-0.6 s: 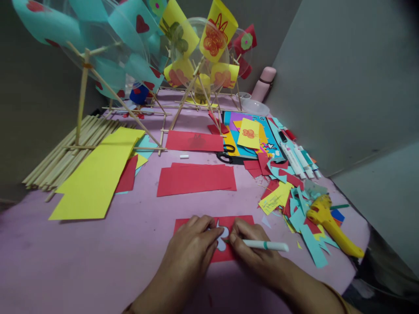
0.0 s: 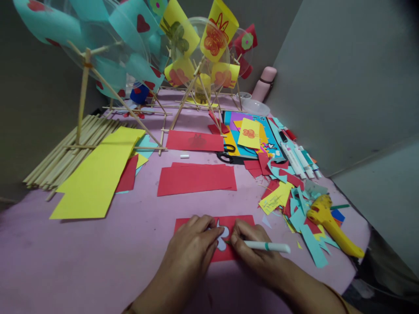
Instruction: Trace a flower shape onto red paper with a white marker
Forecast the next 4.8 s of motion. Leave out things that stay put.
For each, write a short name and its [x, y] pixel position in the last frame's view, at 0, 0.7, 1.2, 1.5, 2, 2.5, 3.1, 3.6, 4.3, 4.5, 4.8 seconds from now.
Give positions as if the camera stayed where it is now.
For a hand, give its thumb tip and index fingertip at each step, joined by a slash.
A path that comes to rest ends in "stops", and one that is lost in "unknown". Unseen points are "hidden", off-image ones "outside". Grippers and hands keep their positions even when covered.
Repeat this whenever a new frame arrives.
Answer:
white marker with green band: [261, 245] [261, 246] [261, 248] [263, 250] [259, 250] [258, 250] [259, 258] [261, 258] [264, 259] stops
right hand: [232, 236]/[239, 248] [232, 238]/[240, 250] [232, 235]/[237, 248] [235, 238]/[236, 243] [233, 241]/[235, 247] [234, 241]/[235, 247] [234, 242]/[234, 249] [235, 242]/[237, 250] [239, 248]/[240, 254] [239, 249]/[240, 256] [238, 251]/[239, 258]

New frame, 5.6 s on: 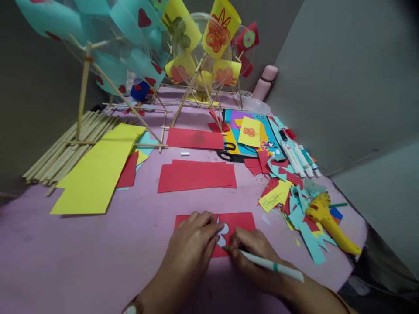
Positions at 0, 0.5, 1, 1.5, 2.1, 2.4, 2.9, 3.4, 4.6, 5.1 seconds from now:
white marker with green band: [263, 263] [258, 263] [256, 263] [257, 264] [261, 262] [261, 260] [263, 255] stops
right hand: [234, 249]/[238, 257] [230, 249]/[233, 256] [229, 248]/[232, 256] [229, 248]/[234, 258] [232, 250]/[239, 259] [233, 249]/[237, 258] [237, 246]/[239, 252] [237, 248]/[239, 255] [237, 242]/[238, 248] [238, 246]/[240, 252]

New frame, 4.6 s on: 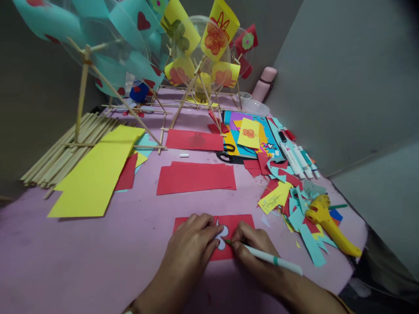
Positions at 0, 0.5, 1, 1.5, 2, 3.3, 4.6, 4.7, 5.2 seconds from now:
white marker with green band: [264, 256] [263, 258] [263, 263] [257, 266] [256, 267] [254, 284] [251, 290] stops
right hand: [237, 245]/[238, 251] [237, 249]/[239, 255] [233, 251]/[237, 259] [229, 252]/[232, 260] [229, 252]/[233, 262] [228, 257]/[229, 266] [225, 255]/[224, 268] [224, 256]/[224, 269] [222, 259]/[222, 271]

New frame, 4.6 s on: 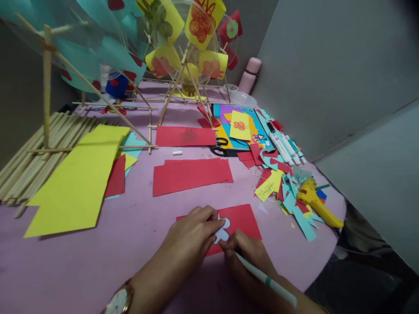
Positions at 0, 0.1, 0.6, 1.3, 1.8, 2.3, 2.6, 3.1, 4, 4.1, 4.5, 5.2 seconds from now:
white marker with green band: [257, 273] [257, 273] [255, 275] [257, 275] [251, 273] [252, 275] [253, 276] [256, 273] [272, 266] [276, 261] [264, 269] [259, 267]
left hand: [217, 233]/[227, 229] [217, 234]/[228, 228] [217, 234]/[227, 230] [219, 232]/[228, 233] [219, 231]/[227, 234] [220, 231]/[226, 234] [220, 232]/[226, 234] [219, 232]/[227, 234] [220, 230]/[228, 233] [220, 230]/[228, 233] [218, 230]/[226, 235] [209, 235]/[219, 225]
right hand: [229, 246]/[230, 258] [229, 247]/[230, 259] [228, 250]/[228, 261] [228, 251]/[229, 261] [223, 249]/[223, 258] [225, 249]/[225, 260] [226, 249]/[225, 259] [229, 247]/[229, 259] [238, 239]/[239, 248] [243, 234]/[243, 240] [235, 252]/[231, 252] [227, 243]/[229, 249]

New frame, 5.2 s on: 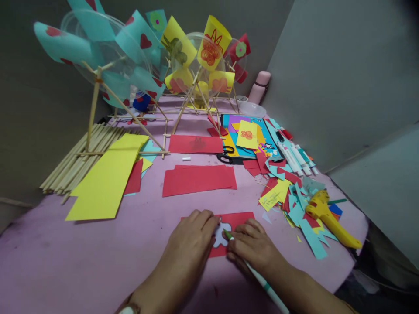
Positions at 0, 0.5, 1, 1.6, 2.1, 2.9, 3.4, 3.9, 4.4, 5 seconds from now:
white marker with green band: [257, 276] [258, 271] [254, 246] [250, 218] [246, 223] [245, 228] [245, 230] [245, 231] [243, 233] [246, 228]
left hand: [211, 237]/[220, 229] [224, 258]/[224, 241] [231, 258]/[225, 240] [229, 260]/[224, 241] stops
right hand: [227, 247]/[229, 254] [229, 245]/[231, 254] [227, 233]/[225, 241] [224, 215]/[226, 217] [224, 222]/[226, 225] [224, 226]/[225, 229] [223, 229]/[225, 233] [223, 230]/[224, 234] [223, 231]/[223, 236] [222, 226]/[226, 231]

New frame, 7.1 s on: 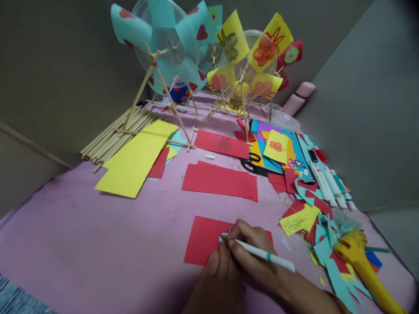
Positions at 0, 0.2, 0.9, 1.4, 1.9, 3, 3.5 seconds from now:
white marker with green band: [258, 251] [257, 251] [260, 250] [266, 247] [266, 246] [263, 249] [261, 250]
right hand: [231, 245]/[234, 250] [231, 245]/[232, 250] [234, 243]/[236, 249] [239, 236]/[241, 244] [238, 234]/[242, 242] [237, 238]/[239, 245] [234, 239]/[237, 246]

